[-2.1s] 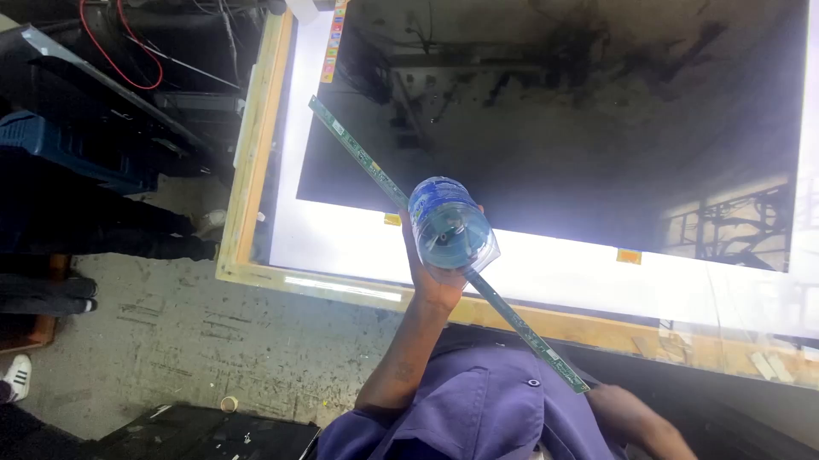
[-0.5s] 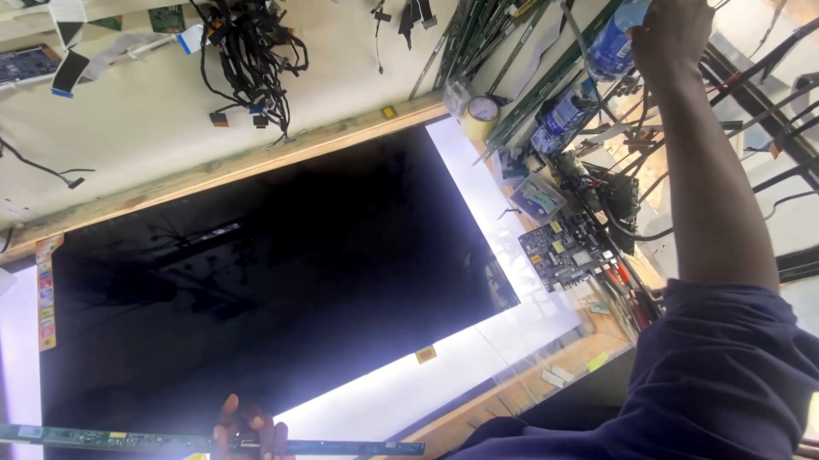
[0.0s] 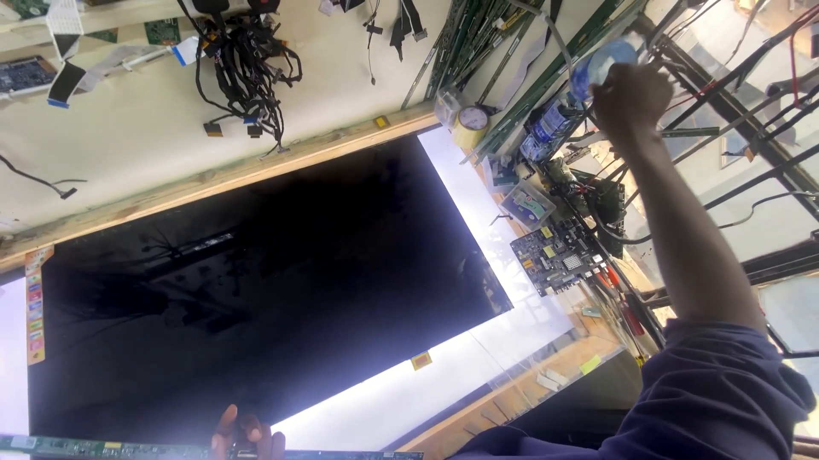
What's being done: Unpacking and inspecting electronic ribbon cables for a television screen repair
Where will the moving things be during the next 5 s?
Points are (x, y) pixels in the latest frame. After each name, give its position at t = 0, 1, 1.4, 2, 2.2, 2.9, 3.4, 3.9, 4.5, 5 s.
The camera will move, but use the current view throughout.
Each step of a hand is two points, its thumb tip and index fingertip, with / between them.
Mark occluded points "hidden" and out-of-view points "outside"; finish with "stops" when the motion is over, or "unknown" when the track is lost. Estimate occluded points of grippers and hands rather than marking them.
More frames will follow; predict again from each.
cut blue plastic bottle: (601, 72) (620, 114) (630, 123) (622, 106) (621, 102) (610, 36) (595, 64) (606, 64) (606, 64) hidden
long green circuit board strip: (192, 452) (562, 23) (563, 21) (565, 33) (564, 30) (555, 24) (542, 41) (470, 104) (282, 319) (234, 374)
bundle of green circuit strips: (550, 79) (598, 11) (594, 15) (610, 19) (617, 12) outside (635, 4) (635, 4) (635, 4) hidden
left hand: (218, 441)/(234, 408) (581, 28)/(559, 44) (598, 36)/(576, 17) (600, 34)/(586, 27) (597, 34)/(587, 31) (590, 28)/(576, 19) (564, 33)/(564, 31) (483, 107)/(489, 126) (316, 325)/(336, 331) (271, 371)/(302, 350)
right hand: (605, 78)/(607, 95) (611, 139)/(629, 143) (623, 147)/(636, 160) (620, 127)/(633, 148) (617, 124)/(632, 144) (608, 69)/(607, 59) (606, 68)/(607, 68) (490, 142)/(486, 128) (490, 157)/(488, 148) (388, 411)/(393, 410)

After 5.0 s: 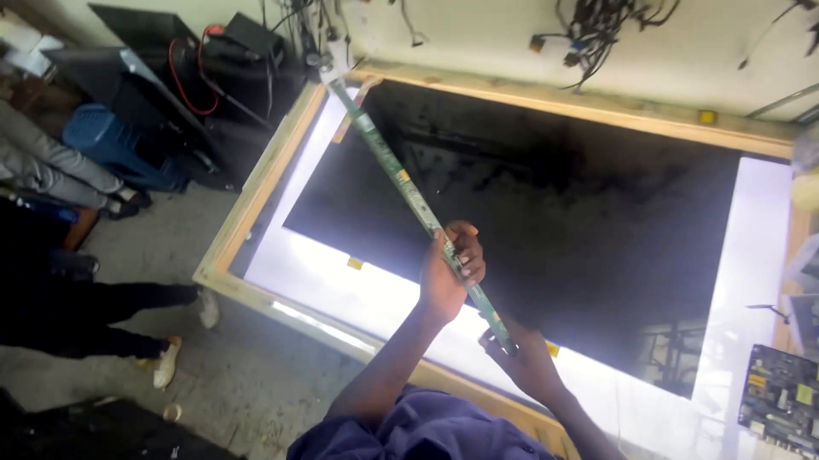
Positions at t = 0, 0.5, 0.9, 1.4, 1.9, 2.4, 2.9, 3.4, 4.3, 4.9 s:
long green circuit board strip: (422, 213) (235, 307) (239, 308) (223, 303) (228, 297) (213, 293) (211, 303) (210, 310) (192, 317) (199, 291)
small white scrap: hidden (377, 406) (377, 406) (377, 406) (377, 406) (377, 406) (377, 406) (377, 406) (373, 408) (425, 349)
left hand: (442, 231)/(470, 237) (250, 319)/(279, 324) (251, 320)/(270, 333) (237, 317)/(255, 330) (241, 308)/(260, 322) (235, 312)/(260, 325) (234, 318)/(259, 332) (230, 324)/(257, 338) (215, 332)/(240, 346) (217, 303)/(243, 316)
right hand: (484, 339)/(488, 343) outside/(478, 444) outside/(456, 453) outside outside outside outside (387, 406)/(389, 409) (375, 400)/(373, 403) (424, 349)/(424, 355)

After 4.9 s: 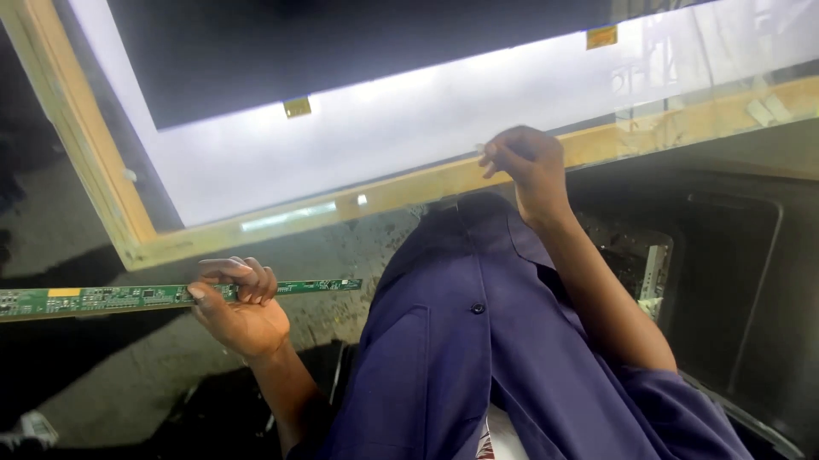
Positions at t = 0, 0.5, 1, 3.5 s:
long green circuit board strip: (147, 298) (116, 271) (157, 323) (341, 227)
small white scrap: (481, 148) (447, 49) (467, 63) hidden
left hand: (190, 291)/(241, 275) (156, 265)/(209, 258) (201, 303)/(231, 292) (338, 328)/(355, 314)
right hand: (486, 147)/(489, 155) (480, 133)/(479, 132) (452, 47)/(458, 55) (366, 179)/(371, 179)

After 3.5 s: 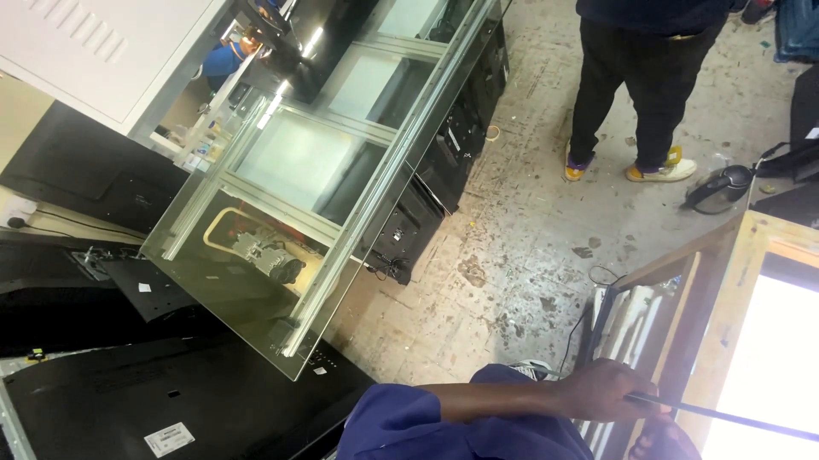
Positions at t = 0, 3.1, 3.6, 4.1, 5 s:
long green circuit board strip: (665, 404) hidden hidden hidden outside
left hand: (661, 411)/(637, 409) (460, 367)/(479, 364) (463, 374)/(484, 368) (473, 395)/(495, 401) outside

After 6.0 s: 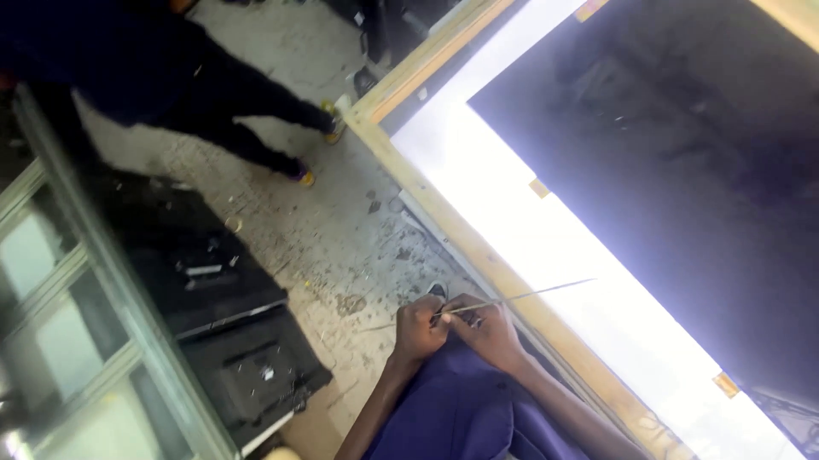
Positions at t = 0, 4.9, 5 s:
left hand: (455, 318)/(439, 318) outside outside
right hand: (443, 315)/(443, 309) outside outside

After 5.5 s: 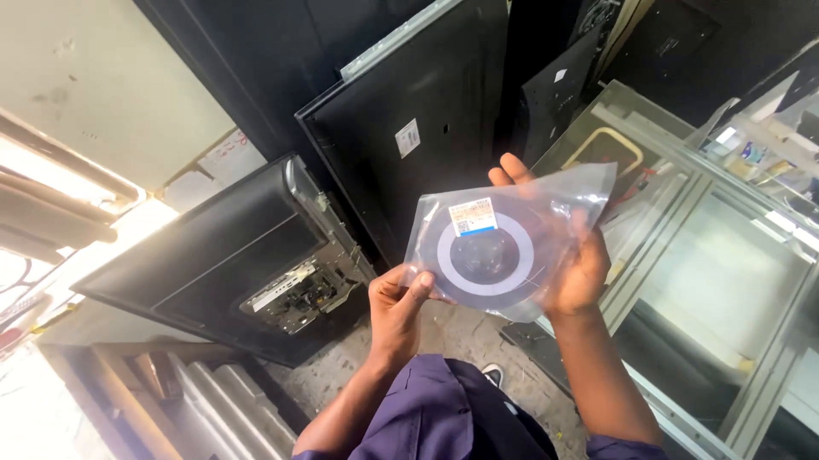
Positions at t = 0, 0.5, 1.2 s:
tape reel in clear plastic bag: (496, 249) (472, 249) (478, 253)
left hand: (438, 274)/(437, 287) (405, 285)/(409, 291) (412, 294)/(408, 309)
right hand: (577, 223)/(521, 176) (538, 267)/(511, 269) (540, 278)/(515, 282)

